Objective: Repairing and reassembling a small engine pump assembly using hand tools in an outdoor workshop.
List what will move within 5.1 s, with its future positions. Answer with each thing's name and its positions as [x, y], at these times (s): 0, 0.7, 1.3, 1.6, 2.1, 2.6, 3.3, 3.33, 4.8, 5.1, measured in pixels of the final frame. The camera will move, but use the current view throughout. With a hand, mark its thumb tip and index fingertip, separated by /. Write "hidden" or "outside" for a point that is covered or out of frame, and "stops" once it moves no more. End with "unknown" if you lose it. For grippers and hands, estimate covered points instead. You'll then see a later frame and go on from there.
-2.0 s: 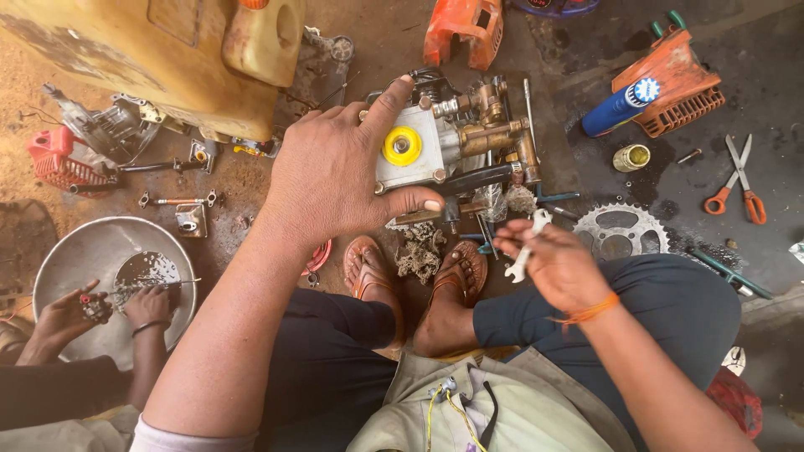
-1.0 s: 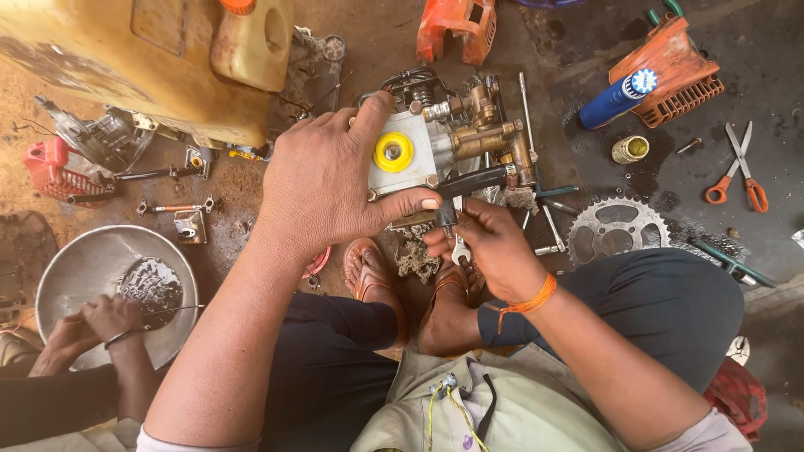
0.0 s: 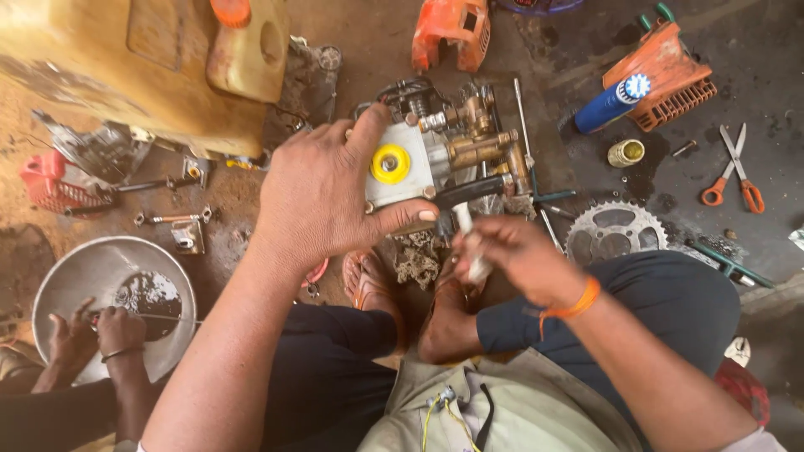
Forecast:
silver open-ended wrench: [471, 239] [468, 242] [463, 239] [491, 200] [494, 201] [488, 230] [486, 201] [487, 204] [406, 269] [482, 210]
right hand: [468, 249]/[453, 253] [460, 255]/[453, 264] [457, 242]/[448, 247] [493, 197]/[487, 190] [490, 198]/[482, 205] [479, 223]/[469, 234] [488, 193]/[482, 193] [488, 195]/[482, 193] [417, 268]/[401, 279] [483, 210]/[472, 220]

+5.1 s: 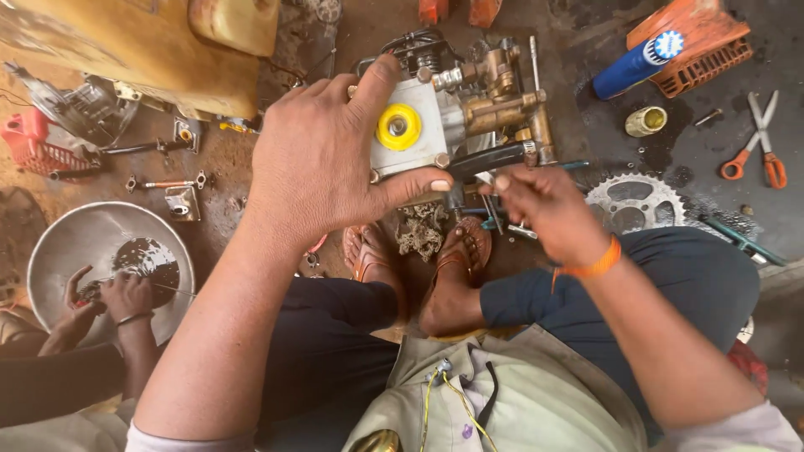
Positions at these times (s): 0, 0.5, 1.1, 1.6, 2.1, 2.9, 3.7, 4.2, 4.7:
engine pump assembly with yellow cap: [436, 126] [436, 126] [437, 126] [437, 130] [438, 130] [439, 132] [436, 141] [438, 137] [437, 148]
silver open-ended wrench: [496, 182] [491, 221] hidden hidden hidden hidden hidden hidden hidden
left hand: [449, 189]/[385, 57] [450, 185]/[385, 63] [450, 183]/[391, 60] [446, 196]/[392, 62] [452, 190]/[394, 69] [457, 191]/[394, 66] [443, 206]/[388, 78] [454, 201]/[395, 82] [449, 210]/[392, 96]
right hand: [498, 183]/[485, 193] [483, 193]/[473, 201] [486, 184]/[481, 181] [512, 169]/[509, 151] [513, 186]/[501, 153] [478, 192]/[472, 203] [511, 168]/[503, 144] [508, 192]/[490, 154] [506, 198]/[487, 160]

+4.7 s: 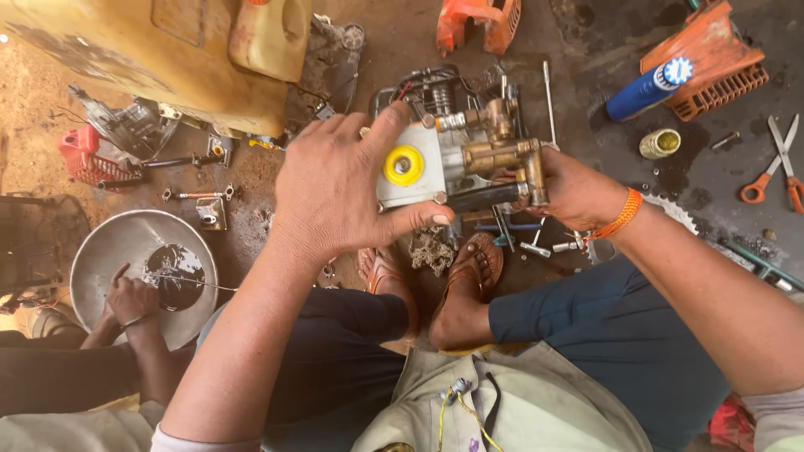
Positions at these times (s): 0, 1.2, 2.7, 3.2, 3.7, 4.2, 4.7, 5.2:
engine pump assembly with yellow cap: [441, 159] [423, 167] [405, 143] [405, 140] [401, 135] [409, 136] stops
silver open-ended wrench: hidden [526, 157] [446, 238] [476, 210] [438, 276] [490, 217] [444, 242] [427, 240]
left hand: [452, 220]/[398, 109] [355, 203]/[430, 112] [432, 167]/[319, 66] [433, 175]/[322, 57] [432, 171]/[321, 54] [433, 171]/[331, 51] [433, 172]/[331, 54] [436, 168]/[342, 74]
right hand: [513, 207]/[494, 170] [543, 165]/[528, 148] [444, 248]/[426, 240] [488, 210]/[479, 223] [436, 261]/[430, 268] [490, 219]/[485, 238] [442, 249]/[424, 239] [430, 244]/[417, 244]

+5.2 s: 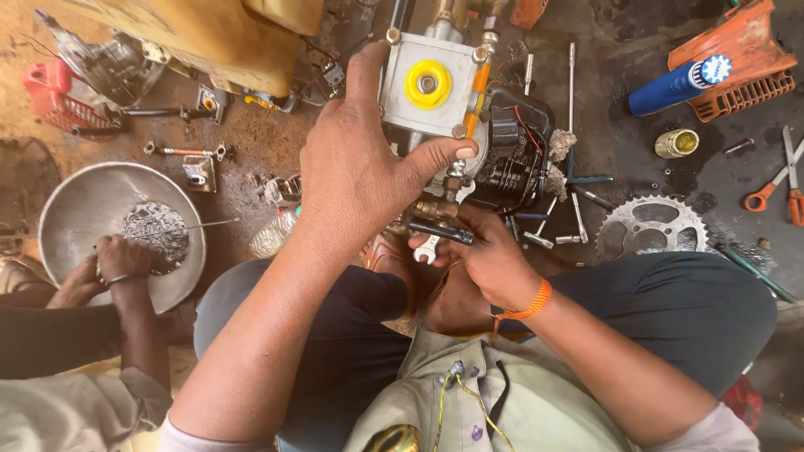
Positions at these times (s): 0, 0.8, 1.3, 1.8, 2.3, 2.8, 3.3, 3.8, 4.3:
silver open-ended wrench: [440, 229] [486, 224] [497, 212] [466, 229] [466, 206] [491, 187] [483, 191] [473, 190] [472, 221]
left hand: [473, 155]/[377, 40] [471, 154]/[372, 35] [475, 153]/[375, 32] [471, 156]/[370, 35] [468, 150]/[369, 29] [465, 151]/[366, 17] [473, 154]/[360, 11] [469, 145]/[376, 10] [456, 159]/[389, 33]
right hand: [444, 233]/[428, 231] [484, 224]/[476, 244] [501, 213]/[492, 236] [464, 231]/[441, 222] [473, 202]/[454, 214] [498, 193]/[493, 191] [492, 193]/[487, 212] [478, 191]/[479, 215] [481, 210]/[462, 232]

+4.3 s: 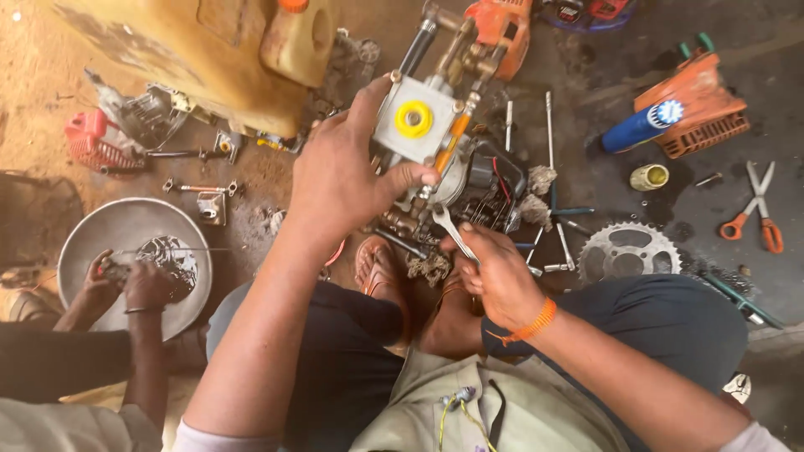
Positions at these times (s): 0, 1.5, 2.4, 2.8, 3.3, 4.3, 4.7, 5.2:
engine pump assembly with yellow cap: [437, 144] [453, 146] [428, 154] [428, 154] [426, 155] [425, 152] [421, 150] [431, 145]
silver open-ended wrench: [457, 237] hidden [476, 185] [479, 189] [474, 191] [473, 192] [465, 196] [471, 174]
left hand: [439, 180]/[381, 74] [454, 187]/[430, 44] [429, 188]/[380, 60] [425, 188]/[377, 62] [424, 188]/[375, 66] [423, 187]/[375, 61] [419, 184]/[370, 61] [437, 177]/[393, 46]
right hand: [465, 228]/[449, 248] [477, 185]/[479, 169] [448, 197]/[458, 184] [451, 198]/[457, 180] [451, 200]/[456, 179] [450, 201]/[457, 186] [449, 203]/[451, 184] [446, 189]/[446, 174]

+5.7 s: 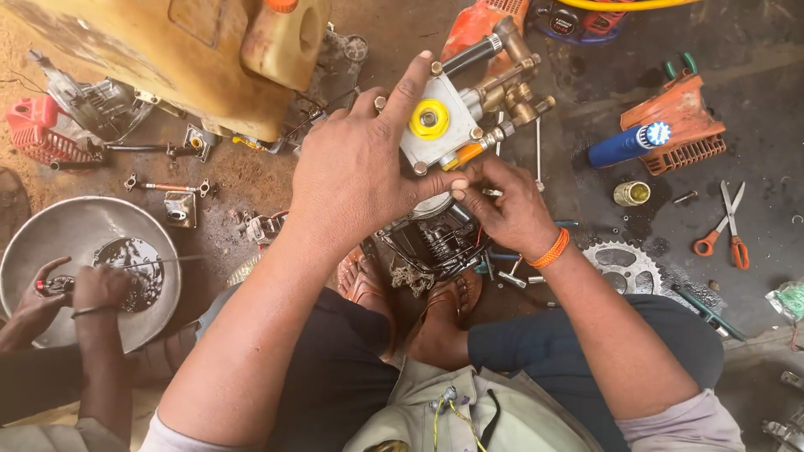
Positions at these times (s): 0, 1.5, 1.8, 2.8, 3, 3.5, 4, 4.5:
engine pump assembly with yellow cap: [447, 144] [446, 146] [447, 149] [443, 144] [441, 139] [439, 158] [437, 161] [424, 158]
silver open-ended wrench: [487, 191] [467, 253] [488, 182] [480, 232] [485, 194] [483, 235] [461, 192] [473, 240]
left hand: [466, 188]/[417, 42] [461, 194]/[418, 49] [460, 196]/[419, 52] [457, 198]/[414, 47] [456, 193]/[413, 46] [440, 197]/[405, 56] [430, 200]/[386, 66] [427, 194]/[386, 61]
right hand: [454, 193]/[463, 184] [458, 225]/[456, 232] [481, 186]/[480, 191] [469, 217]/[464, 230] [488, 207]/[484, 219] [464, 216]/[462, 235] [464, 195]/[465, 189] [449, 211]/[448, 216]

